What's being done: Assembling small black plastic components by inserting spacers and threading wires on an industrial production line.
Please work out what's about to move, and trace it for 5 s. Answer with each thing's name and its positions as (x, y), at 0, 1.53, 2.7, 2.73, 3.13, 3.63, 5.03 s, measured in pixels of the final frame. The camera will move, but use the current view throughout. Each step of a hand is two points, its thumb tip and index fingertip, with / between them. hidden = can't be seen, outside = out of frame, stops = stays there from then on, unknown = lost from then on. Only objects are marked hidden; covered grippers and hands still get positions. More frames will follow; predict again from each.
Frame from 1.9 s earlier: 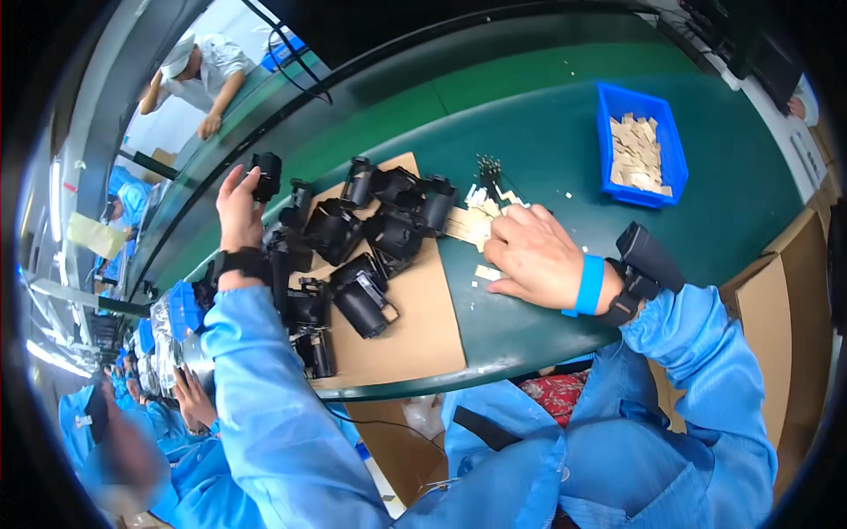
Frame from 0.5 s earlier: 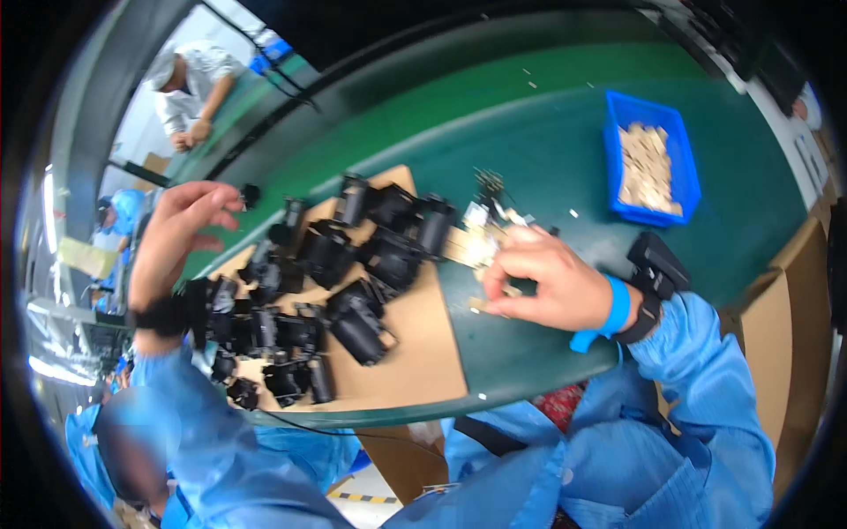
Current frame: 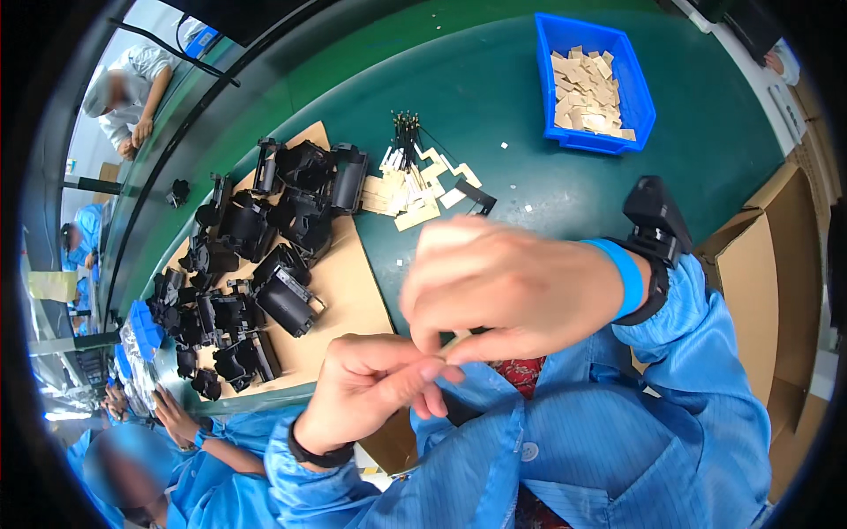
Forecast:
black plastic housing: (287, 294) (287, 294) (287, 294) (287, 294) (287, 294) (287, 294) (415, 328)
flexible antenna strip with thin wire: (441, 357) (429, 336) (408, 337) (408, 337) (415, 337) (421, 297) (414, 329)
left hand: (437, 369)/(453, 366) (430, 360)/(434, 329) (409, 352)/(412, 343) (412, 353)/(414, 344) (425, 355)/(425, 345) (366, 340)/(327, 301) (423, 367)/(368, 307)
right hand: (462, 358)/(457, 337) (610, 107)/(607, 96) (443, 335)/(436, 305) (443, 336)/(438, 311) (430, 345)/(433, 330) (435, 299)/(440, 288) (429, 328)/(432, 318)

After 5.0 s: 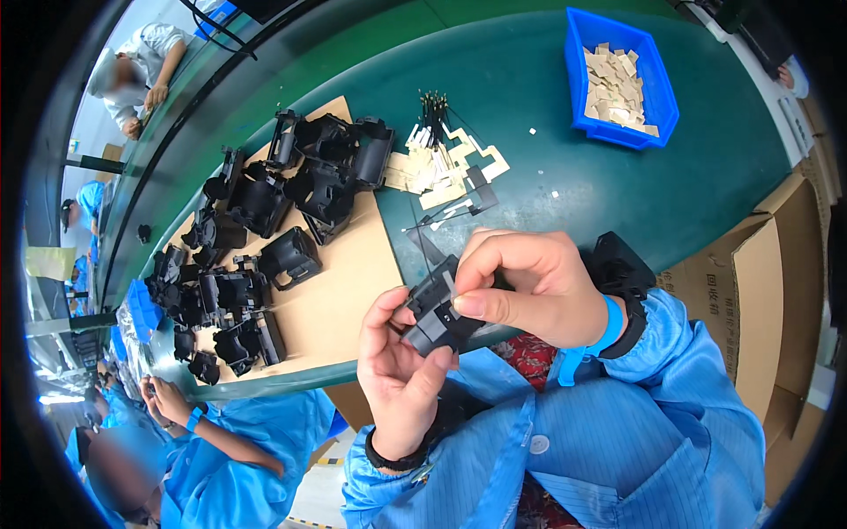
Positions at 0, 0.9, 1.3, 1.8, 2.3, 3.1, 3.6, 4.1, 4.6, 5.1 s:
black plastic housing: (439, 309) (441, 297) (442, 300) (441, 298) (439, 300) (438, 300) (439, 297) (439, 294) (443, 302) (439, 288)
flexible antenna strip with thin wire: (447, 307) (428, 327) (430, 324) (431, 323) (427, 325) (424, 329) (424, 328) (426, 326) (439, 311) (428, 318)
left hand: (449, 350)/(391, 285) (440, 355)/(405, 281) (442, 358)/(405, 286) (429, 361)/(394, 294) (437, 356)/(399, 295) (436, 347)/(400, 302) (443, 343)/(403, 302) (441, 344)/(400, 300) (427, 344)/(401, 290) (425, 343)/(397, 292)
right hand: (465, 305)/(466, 296) (455, 329)/(461, 321) (458, 324)/(465, 326) (453, 329)/(458, 321) unknown

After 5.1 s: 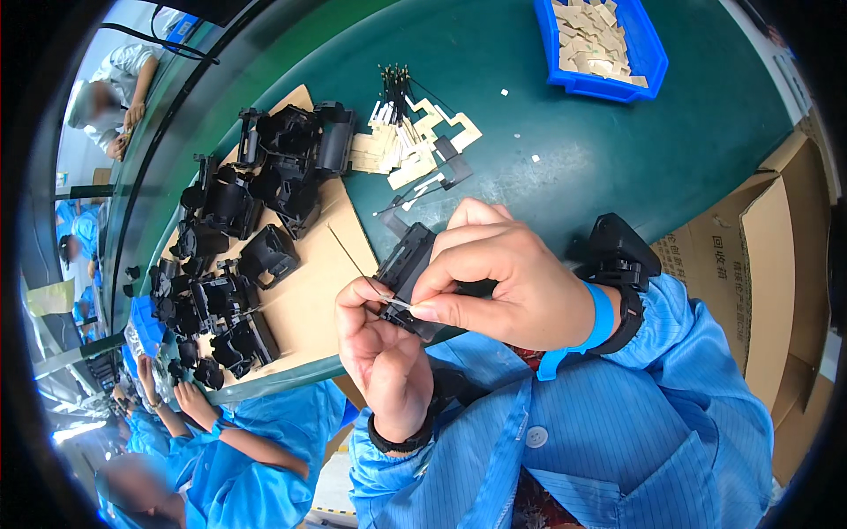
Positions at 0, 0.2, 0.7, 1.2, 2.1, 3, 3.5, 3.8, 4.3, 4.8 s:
black plastic housing: (410, 275) (411, 276) (410, 276) (409, 275) (434, 287) (428, 289) (436, 286) (423, 275) (403, 270) (393, 267)
left hand: (401, 335)/(369, 282) (407, 337)/(373, 284) (418, 328)/(372, 287) (419, 322)/(373, 288) (411, 329)/(375, 274) (417, 317)/(375, 270) (417, 312)/(398, 254) (408, 312)/(378, 251) (424, 327)/(360, 258) (419, 330)/(343, 268)
right hand: (425, 314)/(430, 303) (423, 315)/(429, 305) (427, 310)/(429, 303) (428, 308)/(429, 300) (455, 267)/(426, 228) (454, 283)/(423, 248) (449, 264)/(426, 236) (462, 278)/(448, 241) (458, 305)/(459, 289) (449, 314)/(448, 291)

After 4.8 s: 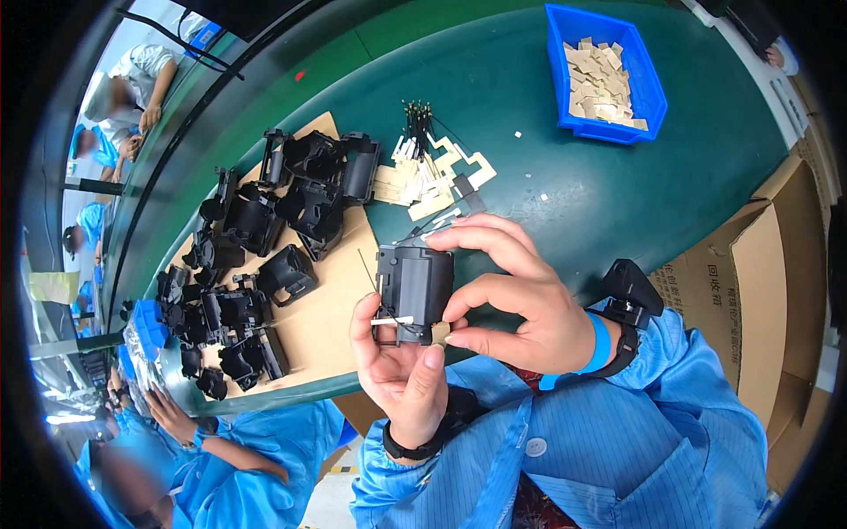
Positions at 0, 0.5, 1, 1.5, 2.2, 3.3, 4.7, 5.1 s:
black plastic housing: (414, 291) (423, 290) (427, 291) (429, 276) (444, 276) (451, 284) (453, 278) (448, 291)
flexible antenna strip with thin wire: (406, 325) (416, 327) (415, 329) (413, 310) (437, 308) (429, 311) (418, 305) (409, 318)
left hand: (435, 349)/(365, 289) (447, 350)/(373, 292) (446, 355)/(374, 292) (430, 352)/(373, 274) (451, 349)/(390, 265) (465, 337)/(403, 272) (447, 342)/(398, 267) (452, 332)/(405, 277)
right hand: (464, 336)/(465, 314) (466, 334)/(467, 320) (460, 338)/(462, 322) (545, 220)/(555, 210) (492, 330)/(492, 295) (487, 293)/(502, 280) (469, 306)/(441, 224) (460, 298)/(440, 248)

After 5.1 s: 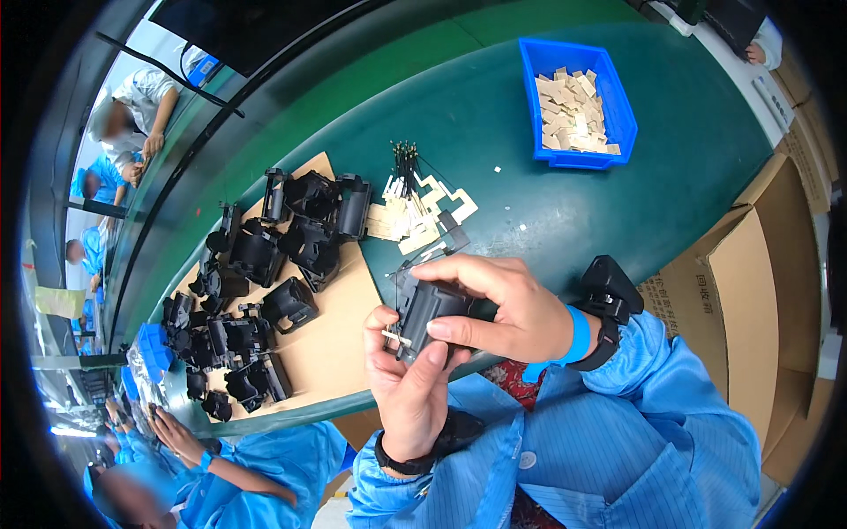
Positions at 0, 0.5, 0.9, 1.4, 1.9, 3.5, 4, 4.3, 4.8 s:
black plastic housing: (430, 317) (221, 236) (198, 199) (198, 199) (222, 201) (182, 208) stops
flexible antenna strip with thin wire: (453, 233) (428, 249) (412, 260) (395, 272) (419, 191) (386, 340) (472, 355) (461, 331) (419, 297)
left hand: (439, 354)/(396, 305) (229, 262)/(200, 213) (191, 211)/(154, 192) (179, 254)/(173, 227) (233, 188)/(235, 188) (416, 355)/(410, 335) (465, 369)/(469, 360) (457, 363)/(470, 343) (444, 339)/(419, 290)
right hand: (445, 323)/(426, 279) (459, 265)/(457, 252) (432, 306)/(423, 281) (423, 287)/(423, 281) (437, 177)/(428, 180) (420, 351)/(397, 334) (472, 296)/(467, 296) (590, 108)/(580, 100) (488, 288)/(476, 256)

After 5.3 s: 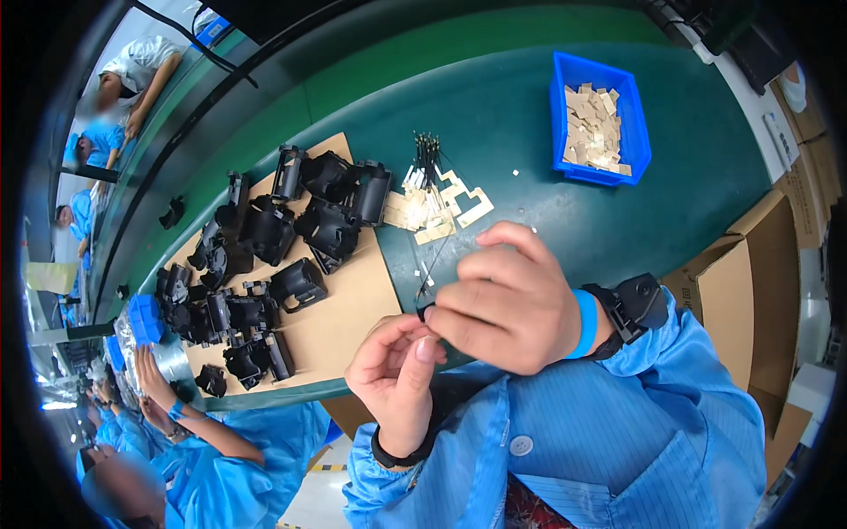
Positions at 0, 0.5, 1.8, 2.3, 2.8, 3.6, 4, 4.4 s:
black plastic housing: (298, 284) (298, 284) (298, 284) (294, 283) (416, 330) (412, 294) (422, 301) (422, 300)
flexible antenna strip with thin wire: (429, 315) (420, 324) (427, 276) (440, 263) (431, 289) (422, 328) stops
left hand: (426, 340)/(413, 314) (417, 336)/(418, 324) (325, 320)/(305, 292) (295, 316)/(289, 302) (377, 322)/(405, 305) (399, 334)/(377, 285) (360, 327)/(393, 283) (406, 350)/(396, 284)
right hand: (461, 327)/(447, 313) (450, 317)/(444, 282) (442, 273)/(447, 261) (456, 257)/(459, 250) (452, 278)/(443, 278) (440, 320)/(443, 309) (442, 336)/(442, 326) (440, 332)/(442, 322)

